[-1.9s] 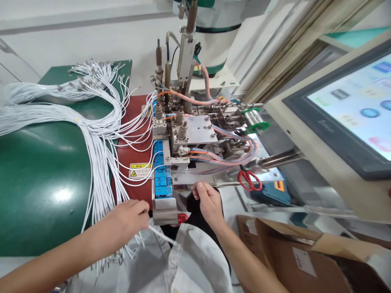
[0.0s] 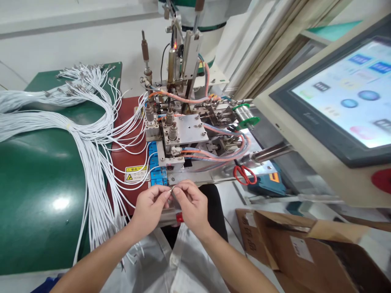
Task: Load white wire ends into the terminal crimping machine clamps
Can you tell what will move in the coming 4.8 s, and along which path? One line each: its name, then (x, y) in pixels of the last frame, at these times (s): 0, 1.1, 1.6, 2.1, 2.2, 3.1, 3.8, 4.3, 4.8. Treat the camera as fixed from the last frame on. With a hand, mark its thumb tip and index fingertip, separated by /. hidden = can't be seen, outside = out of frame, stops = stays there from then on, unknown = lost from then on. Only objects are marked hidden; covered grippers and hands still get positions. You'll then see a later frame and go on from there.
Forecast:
white cable: (166, 190) (163, 188) (164, 188) (159, 186) (160, 185) (158, 184) (158, 184) (152, 169) (152, 169)
left hand: (170, 191)/(173, 194) (167, 190)/(168, 192) (169, 189)/(168, 192) (155, 189)/(161, 186) (154, 187)/(160, 186) (154, 186)/(159, 186) (154, 186)/(160, 187) (144, 179)/(146, 170) (128, 226)/(128, 233)
right hand: (176, 188)/(174, 193) (173, 186)/(173, 196) (172, 186)/(171, 190) (174, 181)/(173, 187) (173, 182)/(172, 187) (172, 180)/(171, 186) (169, 176)/(172, 187) (203, 187)/(199, 200) (204, 194)/(202, 208)

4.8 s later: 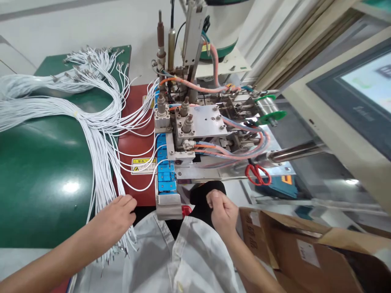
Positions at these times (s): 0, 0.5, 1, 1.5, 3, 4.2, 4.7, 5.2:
white cable: (127, 203) (183, 199) (179, 194) (176, 189) (173, 186) (165, 178) (166, 177) (158, 162)
left hand: (133, 216)/(133, 223) (178, 200)/(182, 191) (181, 197)/(184, 191) (177, 189)/(180, 189) (175, 188)/(174, 190) (157, 178)/(164, 178) (157, 181)/(164, 179) (134, 222)/(133, 227)
right hand: (214, 192)/(210, 206) (195, 193)/(190, 192) (188, 187)/(186, 191) (186, 186)/(183, 190) (183, 184)/(178, 189) (181, 173)/(179, 180) (181, 168)/(182, 181) (204, 170)/(198, 182)

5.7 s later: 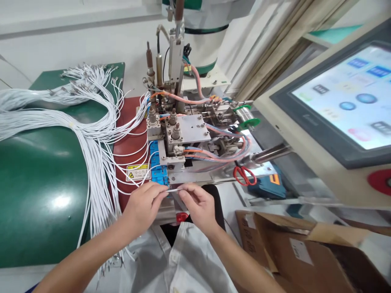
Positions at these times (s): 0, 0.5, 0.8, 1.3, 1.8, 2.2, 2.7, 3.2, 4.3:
white cable: (170, 191) (167, 190) (167, 190) (163, 188) (163, 187) (163, 187) (160, 184) (159, 182) (151, 168)
left hand: (165, 193)/(169, 190) (168, 191)/(173, 191) (168, 193)/(173, 192) (165, 189)/(168, 189) (165, 190)/(167, 193) (166, 190)/(167, 193) (158, 187)/(162, 183) (151, 184)/(158, 184) unknown
right hand: (182, 191)/(177, 191) (177, 190)/(174, 192) (175, 189)/(174, 194) (171, 186)/(170, 191) (173, 188)/(171, 196) (170, 185)/(170, 187) (176, 182)/(174, 187) (173, 180)/(173, 186) (194, 174)/(189, 186)

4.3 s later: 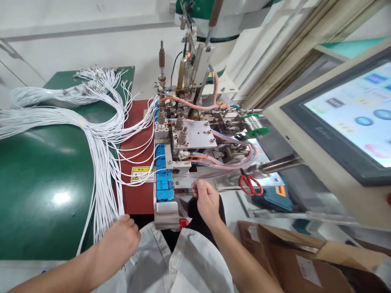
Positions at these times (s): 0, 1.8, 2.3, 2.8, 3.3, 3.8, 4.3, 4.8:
right hand: (200, 180)/(194, 192) (178, 189)/(176, 193) unknown

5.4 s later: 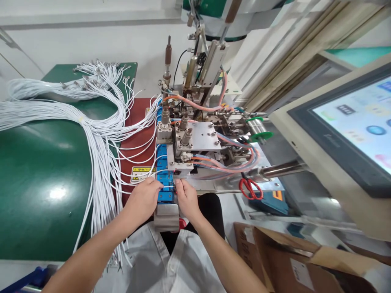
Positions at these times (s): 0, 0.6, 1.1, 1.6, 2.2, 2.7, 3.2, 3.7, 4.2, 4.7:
white cable: (166, 186) (158, 172) stops
white cable: hidden (147, 218) (154, 226) (175, 199) (174, 194) (171, 192) (167, 190) stops
left hand: (159, 187)/(165, 189) (147, 219)/(151, 224) (148, 220)/(153, 229) (171, 201)/(178, 196) (174, 197)/(178, 192) (172, 195)/(175, 199) (169, 193)/(171, 195) (169, 195)/(174, 195) (169, 193)/(170, 194) (170, 194)/(174, 186)
right hand: (177, 180)/(178, 193) (202, 184)/(195, 196) (198, 193)/(193, 205) (185, 198)/(182, 199) (185, 190)/(181, 190) (179, 191)/(178, 196) (176, 191)/(173, 196) (178, 191)/(176, 196) (177, 195)/(174, 201) (178, 191)/(175, 194)

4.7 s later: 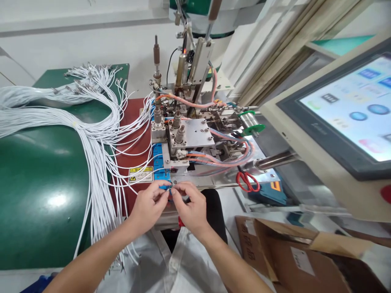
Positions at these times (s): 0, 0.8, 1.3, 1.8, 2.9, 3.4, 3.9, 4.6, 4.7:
white cable: (165, 188) (162, 186) (162, 186) (156, 170) stops
white cable: hidden hidden hidden (131, 227) (166, 211) (174, 198) (171, 200) (170, 195) (170, 195)
left hand: (168, 193)/(171, 184) (153, 187)/(161, 188) (154, 189)/(160, 189) (144, 245)/(139, 257) (157, 216)/(163, 222) (174, 201)/(177, 190) (176, 199)/(176, 202) (173, 194)/(174, 198) (173, 195)/(174, 201)
right hand: (175, 189)/(172, 192) (177, 183)/(175, 188) (175, 178)/(177, 189) (196, 180)/(189, 192) (198, 195)/(187, 198) (180, 201)/(171, 198) (179, 195)/(176, 199) (179, 193)/(178, 199) (180, 192)/(178, 195)

